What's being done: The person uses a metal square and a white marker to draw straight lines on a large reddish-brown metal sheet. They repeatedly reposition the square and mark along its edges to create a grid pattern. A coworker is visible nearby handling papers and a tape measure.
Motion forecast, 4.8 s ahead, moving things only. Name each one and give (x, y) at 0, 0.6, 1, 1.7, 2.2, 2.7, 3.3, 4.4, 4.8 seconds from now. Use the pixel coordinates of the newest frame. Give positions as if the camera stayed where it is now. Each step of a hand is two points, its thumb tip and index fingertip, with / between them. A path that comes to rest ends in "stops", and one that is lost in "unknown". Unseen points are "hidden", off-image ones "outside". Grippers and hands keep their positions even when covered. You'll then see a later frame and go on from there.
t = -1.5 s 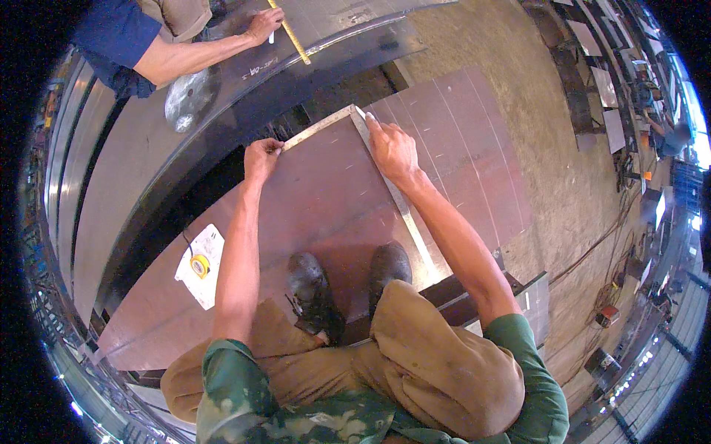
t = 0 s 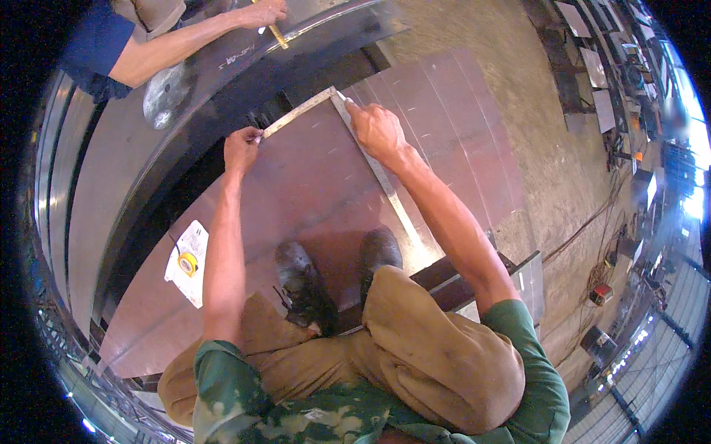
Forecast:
L-shaped metal square: (358, 139) (360, 138) (360, 138) (361, 138) (362, 137) (360, 137) (362, 143) (362, 147) (348, 151)
white chalk marker: (348, 102) (389, 169) (413, 216) (435, 258) (439, 266) (444, 283) (455, 255) (444, 282) (446, 263)
right hand: (356, 119)/(351, 105) (400, 192)/(391, 173) (425, 238)/(416, 215) (445, 279)/(437, 256) (452, 288)/(442, 267) (454, 294)/(450, 287) (465, 267)/(464, 256) (453, 299)/(455, 287) (455, 277)/(455, 264)

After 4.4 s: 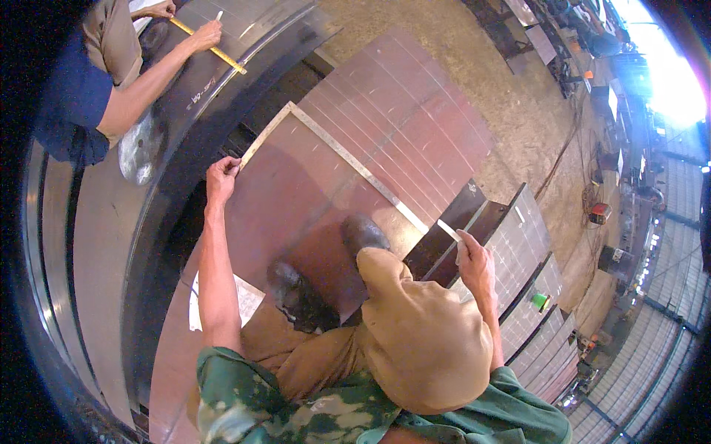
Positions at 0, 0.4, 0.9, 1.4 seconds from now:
white chalk marker: (449, 231) (444, 215) (444, 210) (445, 209)
right hand: (463, 243)/(460, 232) (457, 223)/(453, 214) (452, 218)/(448, 208) (453, 216)/(449, 206)

